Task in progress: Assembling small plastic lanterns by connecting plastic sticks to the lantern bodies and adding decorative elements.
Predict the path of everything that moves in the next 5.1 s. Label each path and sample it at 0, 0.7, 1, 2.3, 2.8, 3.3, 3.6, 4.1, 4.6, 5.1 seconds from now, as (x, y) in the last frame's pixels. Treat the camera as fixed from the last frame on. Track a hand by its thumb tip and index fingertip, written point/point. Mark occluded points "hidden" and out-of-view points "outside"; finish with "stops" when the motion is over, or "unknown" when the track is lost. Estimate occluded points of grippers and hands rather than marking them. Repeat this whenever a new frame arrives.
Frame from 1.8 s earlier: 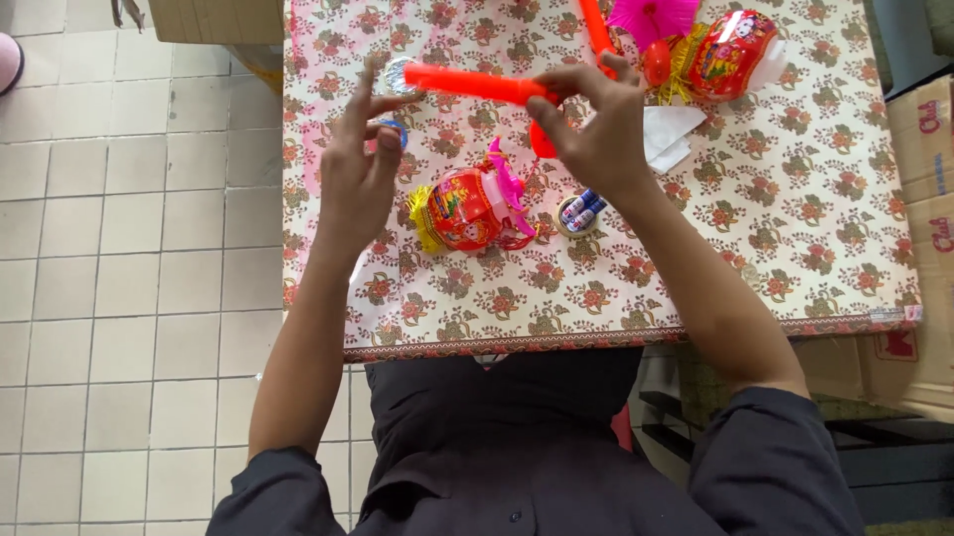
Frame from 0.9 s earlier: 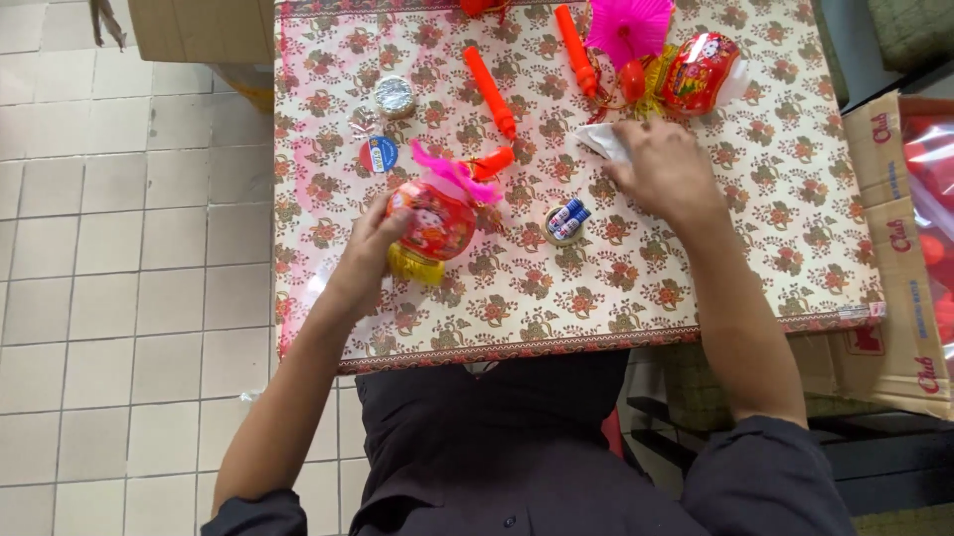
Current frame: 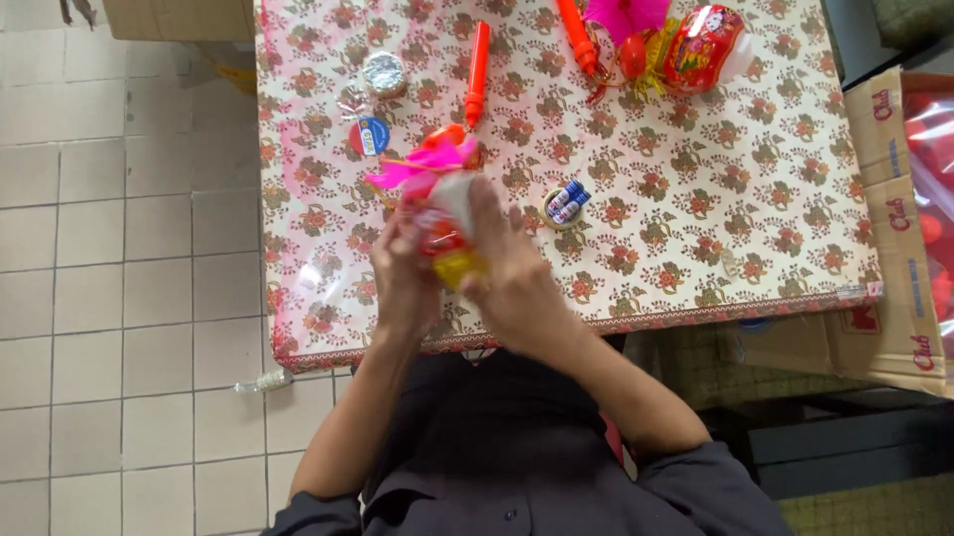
red lantern with pink roof: (440, 223) (452, 245) (469, 246) (463, 210) (464, 216) (456, 221) (482, 223) (475, 214) stops
white folded cloth: (456, 198) (473, 206) (484, 216) (498, 212) (518, 195) (488, 211) (530, 162) (528, 187) (537, 191) (544, 183)
left hand: (418, 227)/(428, 201) (405, 238)/(445, 222) (415, 235)/(435, 198) (447, 218)/(436, 188) (421, 227)/(435, 193) (393, 193)/(447, 182) (442, 204)/(472, 206) (468, 190)/(473, 187) (476, 215)/(449, 181) (490, 215)/(454, 183)
right hand: (463, 301)/(474, 198) (481, 307)/(485, 209) (500, 312)/(497, 210) (509, 279)/(512, 205) (521, 255)/(508, 190) (501, 286)/(496, 205) (528, 249)/(496, 203) (531, 241)/(488, 224) (543, 238)/(497, 240) (526, 256)/(507, 198)

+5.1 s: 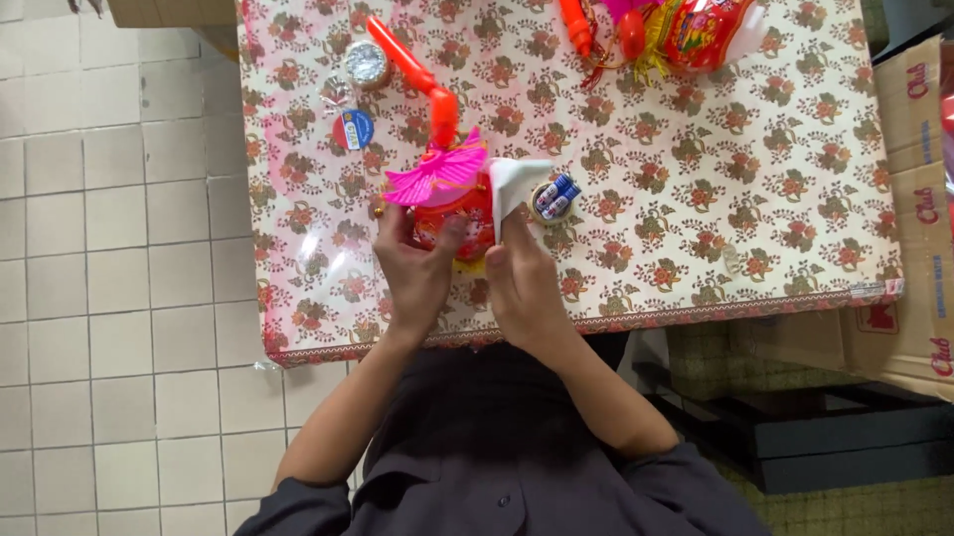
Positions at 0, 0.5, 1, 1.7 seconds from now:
red lantern with pink roof: (447, 211) (410, 213) (393, 180) (348, 135)
white folded cloth: (514, 186) (629, 126) (583, 131) (581, 145)
left hand: (463, 217)/(431, 181) (429, 224)/(397, 175) (420, 201)/(373, 139) (281, 105)/(319, 83)
right hand: (495, 263)/(484, 196) (620, 157)/(619, 160) (600, 155)/(601, 118) (466, 54)/(451, 54)

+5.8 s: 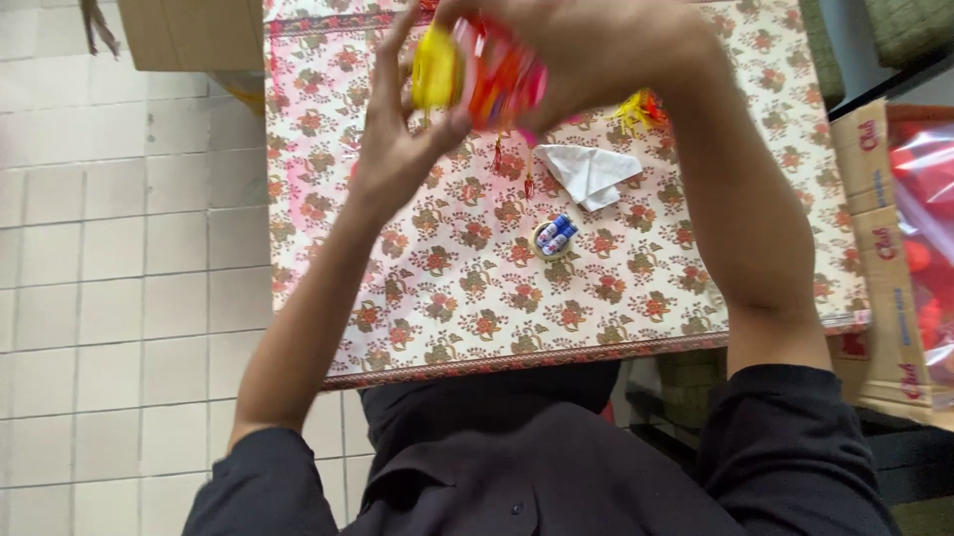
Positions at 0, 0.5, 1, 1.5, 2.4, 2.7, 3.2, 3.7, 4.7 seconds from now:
white folded cloth: (587, 173) (567, 167) (550, 163) (566, 137) stops
red lantern with pink roof: (486, 71) (421, 229) (429, 240) (383, 272) (355, 228) stops
orange lantern handle stick: hidden (453, 103) (453, 103) (457, 126) (513, 187) (514, 195) (512, 188) (517, 189) (572, 172)
left hand: (475, 116)/(419, 14) (407, 247)/(392, 224) (417, 271)/(400, 213) (381, 289)/(363, 227) (343, 252)/(327, 177) (499, 247)/(487, 183) (496, 221)/(494, 198) (495, 222)/(487, 200) (493, 210)/(481, 185)
right hand: (523, 133)/(429, 54) (465, 180)/(432, 139) (551, 179)/(553, 144) (499, 126)/(467, 115) (532, 204)/(531, 188) (527, 215)/(528, 196) (527, 221)/(518, 210) (524, 225)/(525, 198) (640, 426)/(594, 362)

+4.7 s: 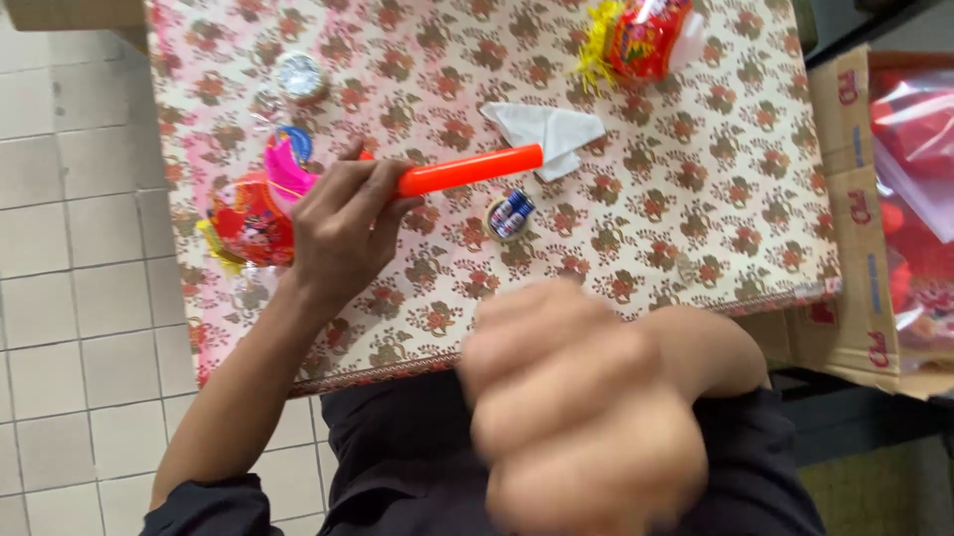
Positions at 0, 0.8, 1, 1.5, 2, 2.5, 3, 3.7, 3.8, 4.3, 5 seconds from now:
orange lantern handle stick: (459, 171) (442, 167) (439, 164) (448, 164) (451, 166) (454, 168) (466, 182) (459, 186) (459, 185) (462, 188) (476, 175)
left hand: (422, 196)/(406, 166) (407, 180)/(396, 157) (408, 178)/(393, 155) (420, 182)/(406, 155) (423, 186)/(410, 157) (427, 187)/(411, 159) (434, 198)/(427, 175) (428, 203)/(418, 181) stops
right hand: outside/(528, 416) (494, 135)/(489, 136) (497, 144)/(508, 165) (496, 149)/(486, 142) (496, 151)/(491, 145) (497, 153)/(488, 145) (489, 181)/(479, 159) (485, 180)/(481, 166) (482, 179)/(479, 162) (483, 186)/(479, 170) (485, 180)/(478, 158)

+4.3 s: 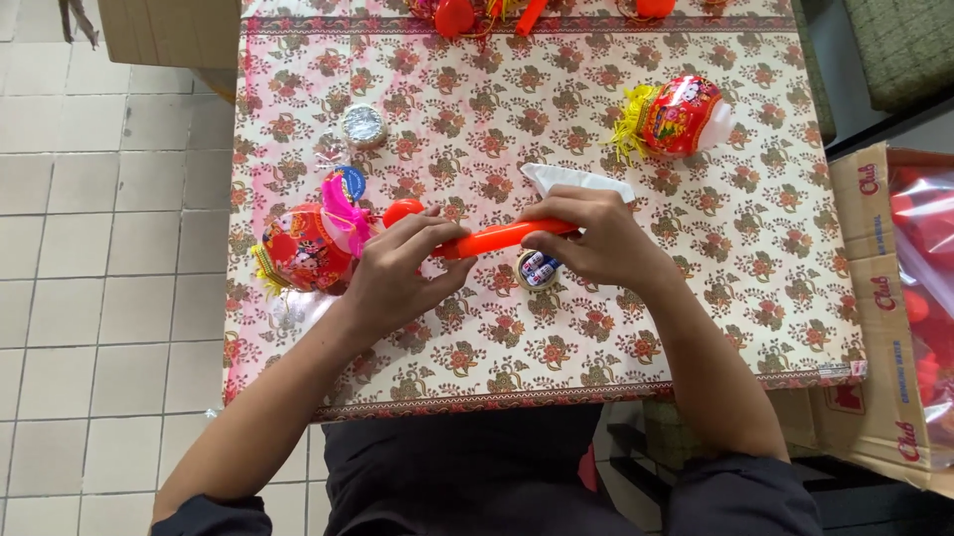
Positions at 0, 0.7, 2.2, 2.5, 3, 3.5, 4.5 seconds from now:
orange lantern handle stick: (499, 237) (514, 225) (453, 228) (475, 238) (490, 252) (491, 259) (473, 248)
small orange handle cap: hidden (453, 241) (476, 229) stops
blue and white battery: (535, 264) (535, 264) (535, 264) (538, 261) (558, 214) (521, 242) hidden
blue and white battery: (543, 271) (543, 271) (543, 271) (543, 271) (543, 271) (543, 271) (543, 222)
left hand: (472, 252)/(468, 233) (468, 252)/(464, 231) (479, 247)/(466, 198) (490, 263)/(481, 222) (497, 274)/(497, 230) (496, 274)/(506, 236) (484, 263)/(485, 226)
right hand: (521, 236)/(518, 222) (522, 231)/(518, 211) (556, 244)/(554, 233) (546, 251)/(546, 244) (577, 220)/(595, 209) (527, 251)/(533, 249) (551, 233)/(552, 219)

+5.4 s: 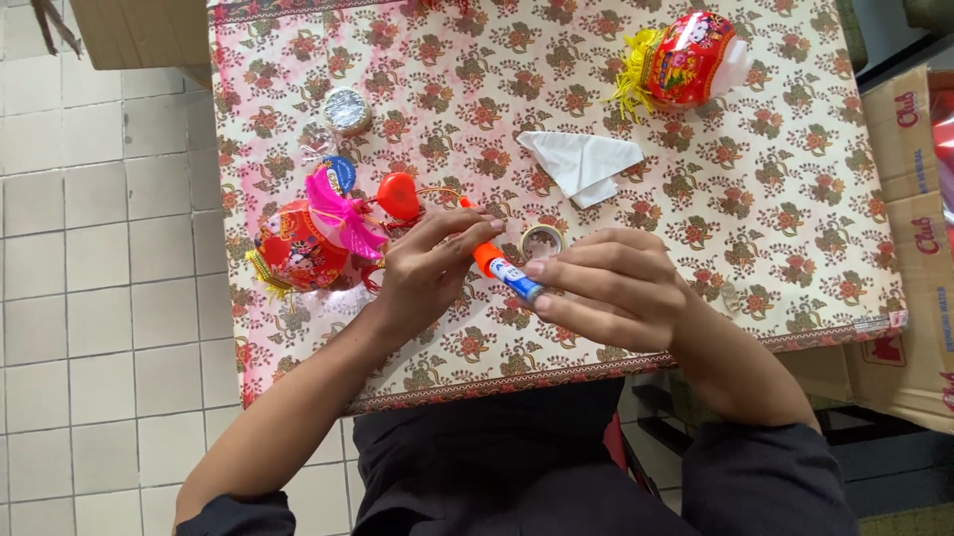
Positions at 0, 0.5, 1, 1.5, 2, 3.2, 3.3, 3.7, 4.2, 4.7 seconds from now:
orange lantern handle stick: (487, 258) (480, 245) (381, 204) (473, 238) (462, 288) (467, 238) (467, 238) (469, 235) (466, 262) (477, 262)
small orange handle cap: (467, 204) (467, 204) (469, 205) (477, 187) (467, 204) (475, 212) (473, 212) (476, 208) (482, 202) (485, 200)
blue and white battery: (516, 280) (484, 251) (361, 181) (480, 214) (470, 234) hidden hidden hidden hidden hidden
left hand: (479, 236)/(502, 225) (481, 237)/(493, 221) (419, 222)/(407, 179) (482, 264)/(485, 244) (466, 263)/(486, 267) (462, 253)/(488, 251) (460, 252)/(485, 253) (461, 246)/(488, 242) (462, 261)/(486, 230) (484, 273)/(490, 234)
right hand: (534, 298)/(530, 307) (504, 274)/(492, 264) (465, 219)/(483, 201) (488, 192)/(478, 187) (475, 202)/(467, 198) (475, 227)/(463, 197) (472, 228)/(459, 205) (471, 225)/(462, 215) (477, 221)/(475, 215) (478, 213)/(483, 206)

